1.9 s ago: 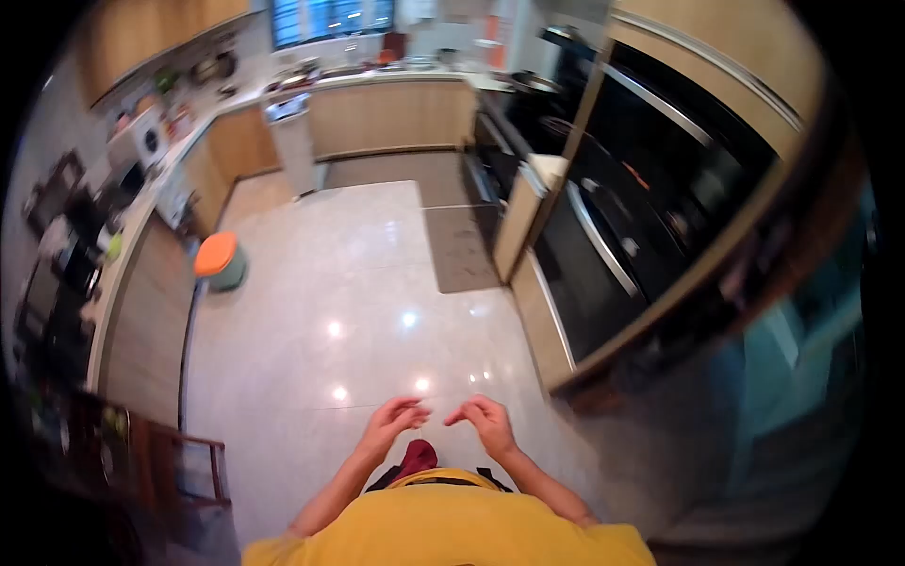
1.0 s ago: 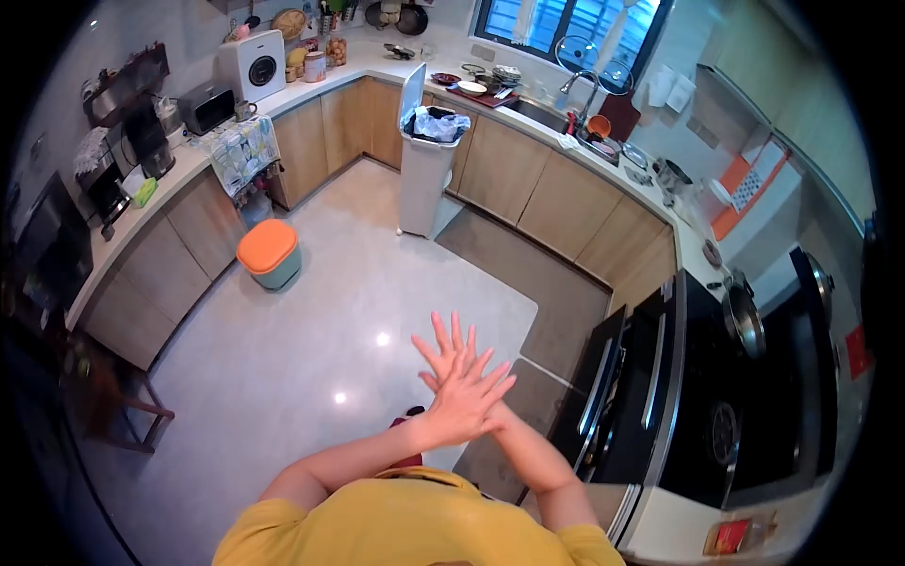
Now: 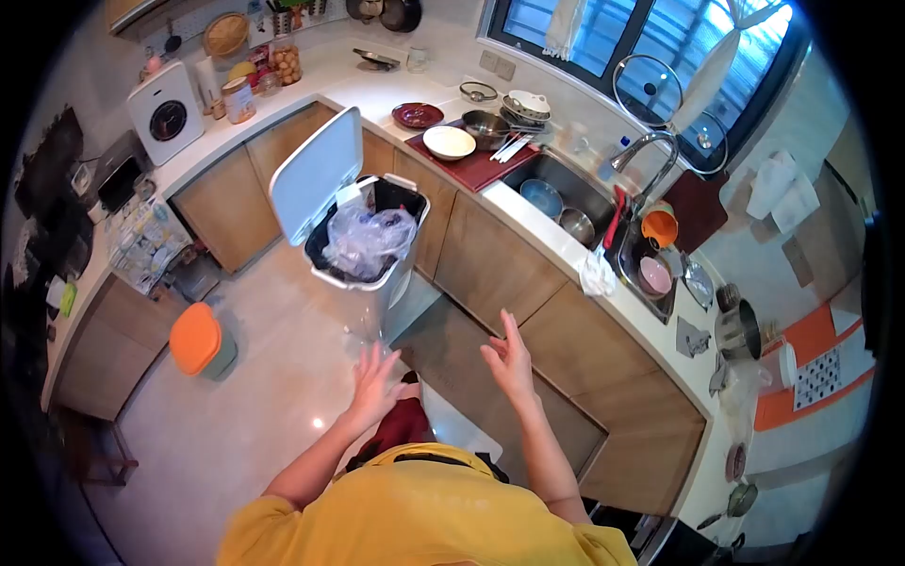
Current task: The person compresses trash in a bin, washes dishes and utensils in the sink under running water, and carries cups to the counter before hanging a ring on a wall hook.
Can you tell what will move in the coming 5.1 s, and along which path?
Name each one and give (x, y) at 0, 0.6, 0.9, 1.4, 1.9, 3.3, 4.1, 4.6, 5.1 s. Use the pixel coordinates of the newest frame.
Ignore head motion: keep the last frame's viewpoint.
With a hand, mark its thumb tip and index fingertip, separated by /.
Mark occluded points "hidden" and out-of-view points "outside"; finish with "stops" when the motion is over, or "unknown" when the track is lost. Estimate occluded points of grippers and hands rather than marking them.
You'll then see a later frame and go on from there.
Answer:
clear plastic bag: (369, 238) (371, 245) (360, 272) (369, 231) (373, 240) (362, 249) (368, 260) (369, 250) (367, 227)
left hand: (404, 386)/(399, 351) (397, 233)/(387, 233) (400, 259)/(394, 257) (388, 216)/(378, 214) (318, 231)/(310, 225) (356, 264)/(346, 261) (356, 266)/(350, 236) (356, 242)/(347, 227) (347, 204)/(327, 207)
right hand: (486, 347)/(509, 312) (462, 190)/(460, 190) (383, 233)/(374, 228) (390, 177)/(378, 156) (422, 202)/(417, 185) (391, 217)/(376, 206) (383, 238)/(371, 227) (394, 231)/(371, 223) (388, 208)/(367, 191)

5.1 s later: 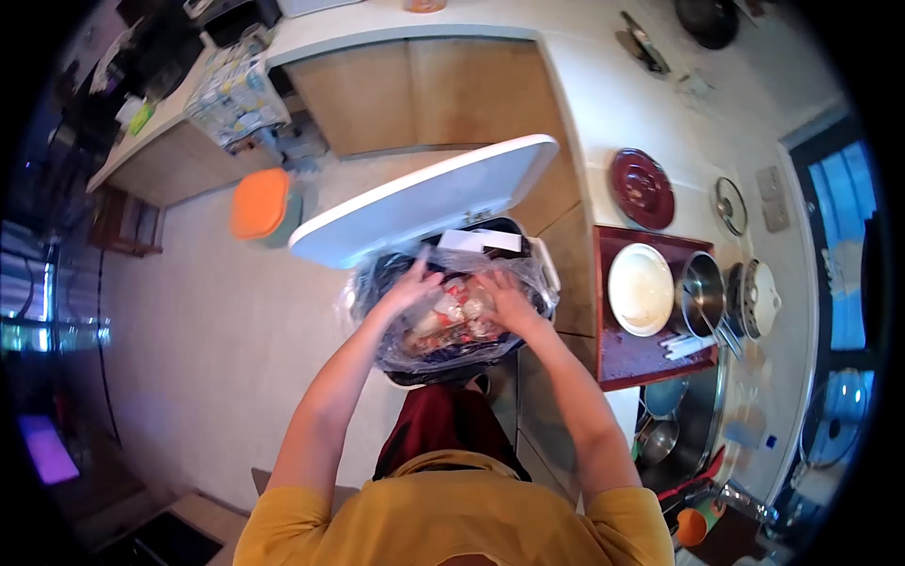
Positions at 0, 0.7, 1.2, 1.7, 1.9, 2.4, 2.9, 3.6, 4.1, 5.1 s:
metal sink strainer cup: hidden hidden (638, 414) (638, 414) (638, 414) (638, 414) (632, 411) (648, 420) (677, 432) (456, 319)
left hand: (441, 276)/(423, 247) (501, 356)/(508, 330) (633, 452)/(646, 445) (653, 437)/(656, 428) (652, 438)/(652, 427) (648, 437)/(649, 430) (649, 432)/(652, 425) (649, 433)/(651, 425) (658, 446)/(686, 419) (446, 377)/(444, 365)
right hand: (487, 318)/(481, 274) (565, 348)/(556, 348) (651, 448)/(645, 445) (680, 475)/(672, 473) (680, 473)/(673, 471) (647, 432)/(646, 426) (623, 411)/(623, 408) (635, 431)/(642, 429) (670, 454)/(681, 446) (472, 331)/(451, 305)

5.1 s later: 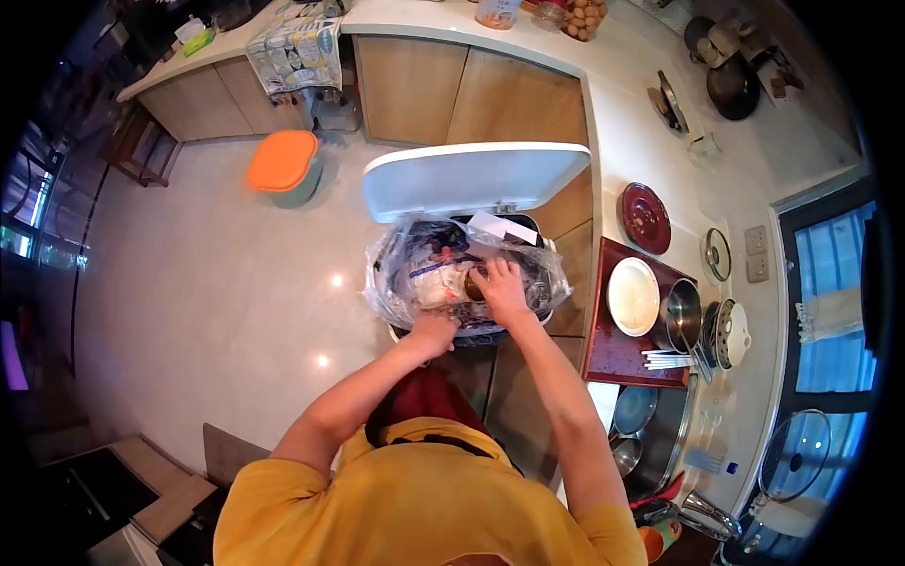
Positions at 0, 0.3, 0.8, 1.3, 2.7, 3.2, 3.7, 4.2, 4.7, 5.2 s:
metal sink strainer cup: (478, 283) (478, 268) (491, 267) (514, 302) (507, 310) (637, 403) (617, 431) (604, 426) hidden hidden
left hand: (453, 340)/(451, 329) (444, 336)/(451, 332) (450, 338)/(465, 336) (456, 343)/(463, 343) (490, 330)/(491, 289) (539, 331)/(548, 322) (585, 407)/(590, 408) (604, 441)/(614, 445) (598, 418)/(608, 420) (484, 246)/(493, 231)
right hand: (489, 297)/(479, 267) (491, 284)/(478, 253) (494, 291)/(497, 249) (503, 301)/(511, 271) (499, 327)/(519, 288) (614, 404)/(641, 398) (608, 441)/(628, 433) (604, 434)/(618, 423) (625, 427)/(627, 424) (565, 253)/(565, 244)

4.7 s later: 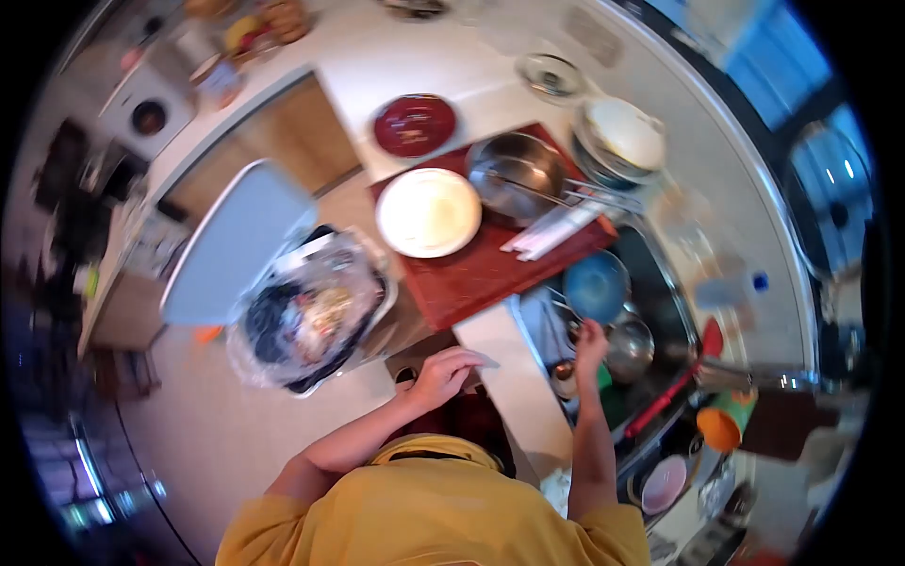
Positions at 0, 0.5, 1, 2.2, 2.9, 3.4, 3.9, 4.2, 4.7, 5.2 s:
clear plastic bag: (308, 314) (315, 318) (331, 328) (316, 311) (349, 292) (348, 301) (330, 293) (334, 296) (315, 297) (290, 305)
white cardboard box: (304, 252) (304, 252) (291, 271) (334, 304) (324, 307) (336, 298) (335, 303) (312, 305) (310, 305) (329, 302)
left hand: (467, 365)/(479, 362) (287, 284)/(284, 268) (315, 339)/(315, 327) (266, 274)/(266, 253) (323, 330)/(332, 291) (341, 314)/(344, 282) (345, 333)/(341, 291) (315, 309)/(313, 277) (262, 380)/(271, 357) (224, 363)/(231, 361)
right hand: (581, 329)/(584, 322) (300, 249)/(296, 243) (306, 261)/(296, 249) (342, 287)/(355, 283) (348, 263)/(332, 224) (344, 265)/(333, 237) (296, 220)/(327, 191) (311, 241)/(329, 219) (316, 318)/(299, 309) (343, 325)/(317, 320)

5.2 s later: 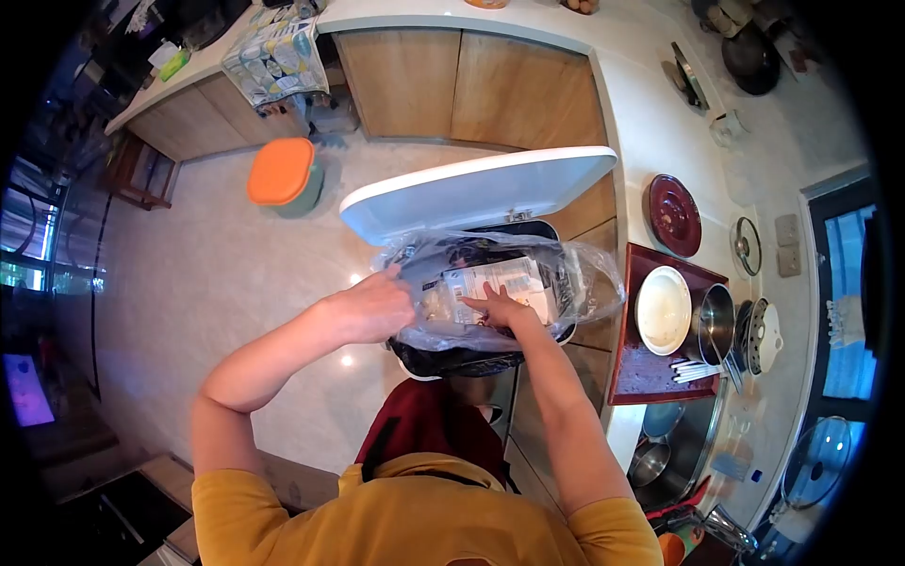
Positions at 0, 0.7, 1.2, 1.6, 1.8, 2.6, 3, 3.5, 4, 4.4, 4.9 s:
clear plastic bag: (488, 290) (521, 282) stops
white dishcloth: hidden (595, 548) (595, 548) (609, 547) (594, 537) (646, 475) (640, 451) (650, 467) (660, 483) stops
left hand: (391, 324)/(399, 323) (458, 353)/(472, 331) (603, 461)/(618, 451) (629, 490)/(638, 486) (631, 486)/(640, 483) (643, 491)/(653, 472) (639, 494)/(644, 485) (642, 492)/(641, 485) (664, 478)/(658, 479) (712, 521)/(724, 503) (706, 521)/(727, 505)
right hand: (491, 324)/(464, 299) (542, 329)/(543, 302) (640, 469)/(645, 462) (597, 553)/(614, 549) (578, 544)/(600, 538) (654, 485)/(653, 478) (642, 457)/(643, 457) (665, 476)/(663, 472) (668, 506)/(665, 502) (689, 514)/(685, 520) (680, 528)/(674, 529)

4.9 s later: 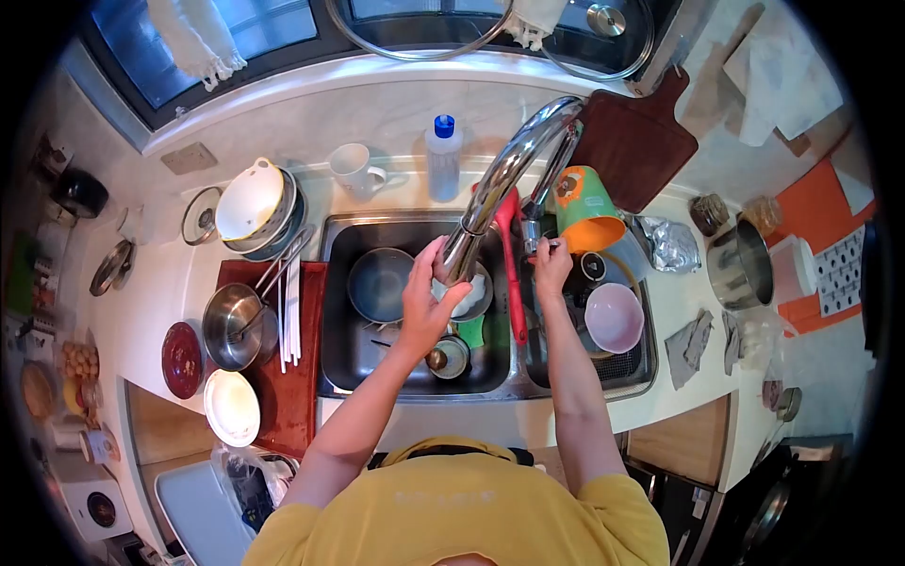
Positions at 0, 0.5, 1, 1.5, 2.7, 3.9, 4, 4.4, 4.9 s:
white dishcloth: (471, 294) (471, 294) (471, 294) (471, 294) (471, 294) (471, 294) (471, 294) (468, 294) (428, 308)
red silicone spatula: (511, 265) (511, 265) (511, 265) (511, 265) (511, 265) (418, 317) (415, 318) (416, 321) (423, 334)
left hand: (468, 285)/(440, 241) (453, 276)/(435, 231) (411, 279)/(433, 272) (411, 280)/(428, 268) (432, 279)/(456, 270) (395, 338)/(404, 345) (392, 336)/(401, 343) (396, 335)/(404, 347) (416, 318)/(424, 330)
right hand: (543, 238)/(546, 245) (509, 262)/(521, 262) (415, 269)/(422, 267) (430, 273)/(428, 270) (433, 279)/(440, 280) (433, 311)/(427, 309) (444, 308)/(439, 304) (448, 307)/(450, 292) (417, 308)/(419, 308)

